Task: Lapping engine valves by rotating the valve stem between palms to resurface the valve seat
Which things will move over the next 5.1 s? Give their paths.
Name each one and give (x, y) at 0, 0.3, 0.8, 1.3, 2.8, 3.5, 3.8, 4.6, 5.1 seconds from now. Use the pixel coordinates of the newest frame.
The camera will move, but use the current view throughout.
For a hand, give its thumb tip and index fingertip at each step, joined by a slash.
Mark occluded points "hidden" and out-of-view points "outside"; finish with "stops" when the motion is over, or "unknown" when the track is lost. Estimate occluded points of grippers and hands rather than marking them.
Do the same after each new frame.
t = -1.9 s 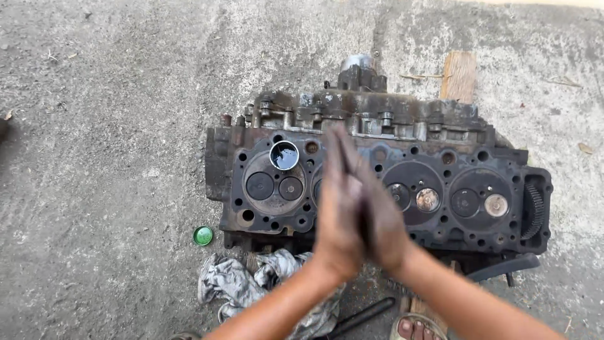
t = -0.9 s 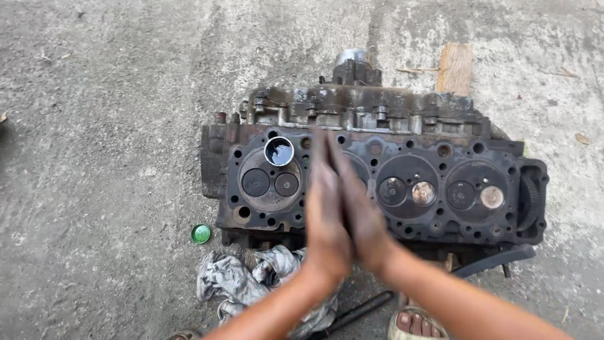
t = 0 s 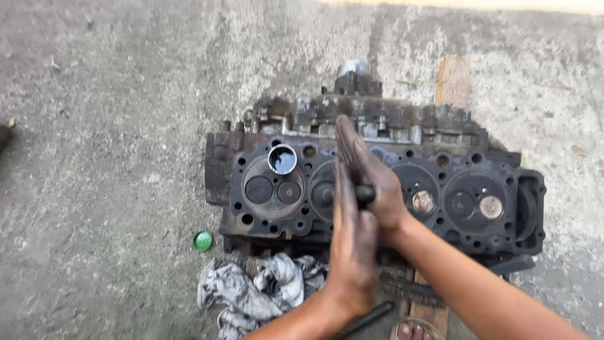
black valve lapping stick: (357, 194) (360, 194) (364, 187) (351, 196) (365, 189) (360, 191) (348, 199) (344, 199) (355, 188)
left hand: (365, 215)/(345, 163) (338, 203)/(324, 153) (374, 211)/(353, 150) (342, 166)/(325, 119) (385, 225)/(363, 159) (389, 233)/(353, 162) (390, 224)/(353, 155) (382, 242)/(351, 170) (349, 192)/(344, 132)
right hand: (360, 149)/(339, 119) (353, 151)/(331, 118) (368, 137)/(344, 105) (361, 165)/(340, 128) (374, 141)/(350, 113) (362, 145)/(342, 110) (353, 185)/(336, 141) (345, 174)/(333, 135) (365, 125)/(328, 89)

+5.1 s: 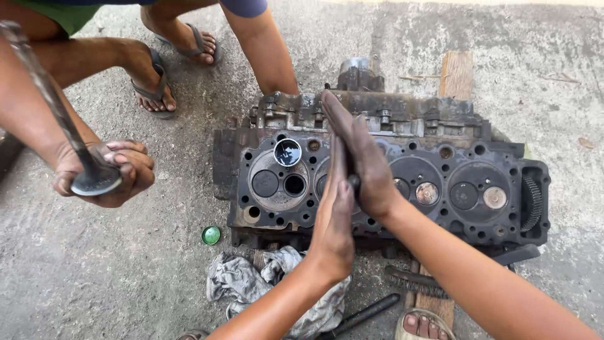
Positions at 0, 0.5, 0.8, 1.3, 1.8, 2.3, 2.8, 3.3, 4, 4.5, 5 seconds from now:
black valve lapping stick: (353, 183) (364, 194) (364, 198) (363, 198) (337, 198) (361, 199) (369, 194) (342, 191) (360, 191) (334, 194) (354, 201)
left hand: (346, 185)/(342, 130) (343, 172)/(326, 125) (375, 212)/(350, 155) (375, 216)/(354, 154) (315, 162)/(305, 117) (368, 205)/(349, 143) (379, 209)/(360, 149) (369, 205)/(355, 145) (364, 198)/(349, 137) (314, 156)/(304, 116) (346, 185)/(331, 132)
right hand: (361, 122)/(327, 90) (360, 150)/(343, 112) (359, 141)/(346, 106) (370, 136)/(343, 110) (349, 191)/(336, 150) (355, 155)/(341, 121) (383, 140)/(360, 112) (350, 172)/(324, 138) (352, 166)/(335, 132) (344, 195)/(328, 156) (353, 174)/(334, 139)

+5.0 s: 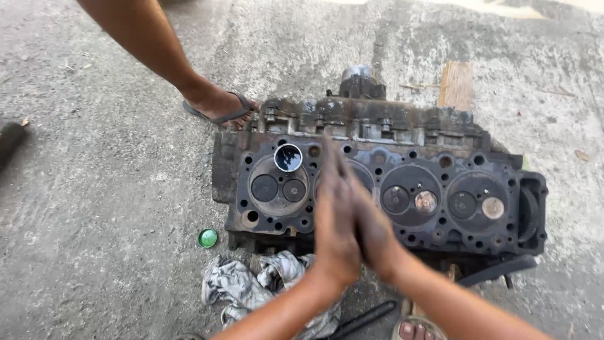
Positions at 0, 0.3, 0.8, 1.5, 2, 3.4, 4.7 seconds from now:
black valve lapping stick: (353, 203) (331, 190) (357, 194) (338, 195) (358, 194) (352, 198) (362, 186)
left hand: (346, 188)/(330, 134) (310, 141)/(296, 106) (354, 197)/(342, 137) (323, 175)/(316, 128) (364, 214)/(346, 164) (342, 182)/(326, 136) (387, 230)/(357, 169)
right hand: (352, 177)/(333, 142) (339, 200)/(330, 155) (351, 159)/(333, 123) (361, 142)/(341, 113) (365, 147)/(341, 124) (352, 181)/(334, 142) (375, 138)/(348, 112)

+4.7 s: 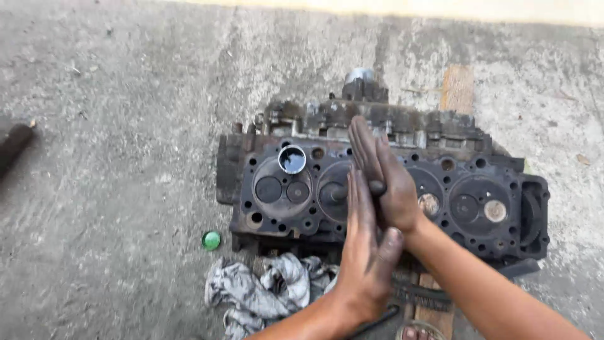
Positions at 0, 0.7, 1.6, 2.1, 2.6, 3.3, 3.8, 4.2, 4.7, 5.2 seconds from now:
black valve lapping stick: (368, 189) (363, 186) (336, 197) (340, 196) (343, 199) (350, 196) (347, 195) (347, 200) (338, 195) (334, 199)
stained grey-white rag: (267, 293) (267, 293) (273, 298) (279, 298) (281, 301) (279, 303) (276, 302) (284, 289) (272, 277) (270, 284)
left hand: (393, 232)/(363, 173) (387, 234)/(359, 170) (308, 315)/(282, 280) (304, 310)/(291, 276) (299, 300)/(292, 278) (305, 298)/(297, 286) (290, 262)/(298, 260) (326, 227)/(327, 212) (334, 234)/(331, 218) (353, 233)/(345, 218)
right hand: (381, 142)/(355, 117) (375, 141)/(346, 117) (334, 225)/(327, 178) (350, 206)/(329, 191) (350, 208)/(332, 190) (351, 204)/(341, 190) (348, 205)/(339, 190) (335, 204)/(335, 192) (344, 207)/(331, 189) (332, 203)/(327, 192)

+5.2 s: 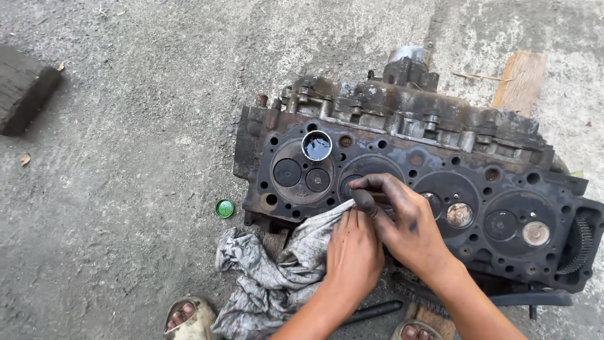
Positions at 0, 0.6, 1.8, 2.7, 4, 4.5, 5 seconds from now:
black valve lapping stick: (363, 198) (372, 195) (378, 201) (379, 197) (374, 204) stops
stained grey-white rag: (280, 272) (277, 282) (299, 260) (281, 274) (299, 268) (300, 272) (294, 261)
left hand: (375, 232)/(368, 214) (307, 242)/(319, 229) (342, 199)/(333, 200) (357, 219)/(358, 222) (403, 180)/(396, 178) (400, 220)/(398, 205) (331, 183)/(338, 197)
right hand: (360, 203)/(356, 189) (382, 212)/(368, 186) (365, 205)/(369, 188) (367, 202)/(368, 184) (440, 215)/(432, 198) (431, 219)/(424, 196) (420, 218)/(411, 202)

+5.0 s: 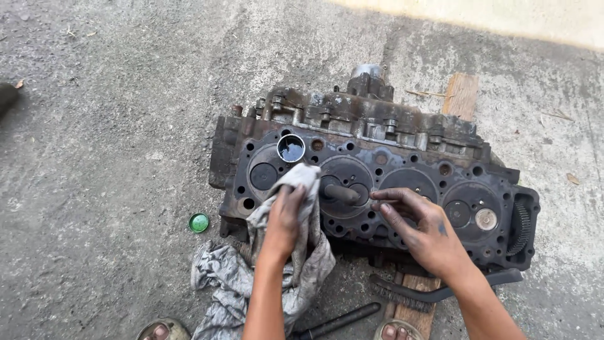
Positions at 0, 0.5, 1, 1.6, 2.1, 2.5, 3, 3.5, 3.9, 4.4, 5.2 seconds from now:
black valve lapping stick: (341, 194) (341, 194) (341, 194) (341, 194) (341, 194) (341, 194) (349, 197) (354, 191) (375, 188) (347, 184) (334, 190)
stained grey-white rag: (269, 262) (253, 268) (265, 275) (262, 276) (261, 277) (252, 285) (239, 288) stops
left hand: (301, 188)/(308, 202) (312, 195)/(303, 220) (358, 236)/(370, 232) (356, 240)/(351, 213) (357, 245)/(350, 221) (341, 267)/(343, 276) (320, 157)/(317, 130) (341, 169)/(327, 115) (271, 189)/(242, 164) (271, 196)/(247, 172) (315, 184)/(310, 145)
right hand: (381, 210)/(373, 198) (370, 221)/(363, 208) (380, 225)/(377, 207) (355, 187)/(360, 176) (345, 196)/(358, 202) (351, 237)/(345, 231) (344, 152)/(324, 110) (360, 152)/(338, 121) (374, 164)/(377, 203) (335, 155)/(336, 196) (350, 176)/(321, 141)

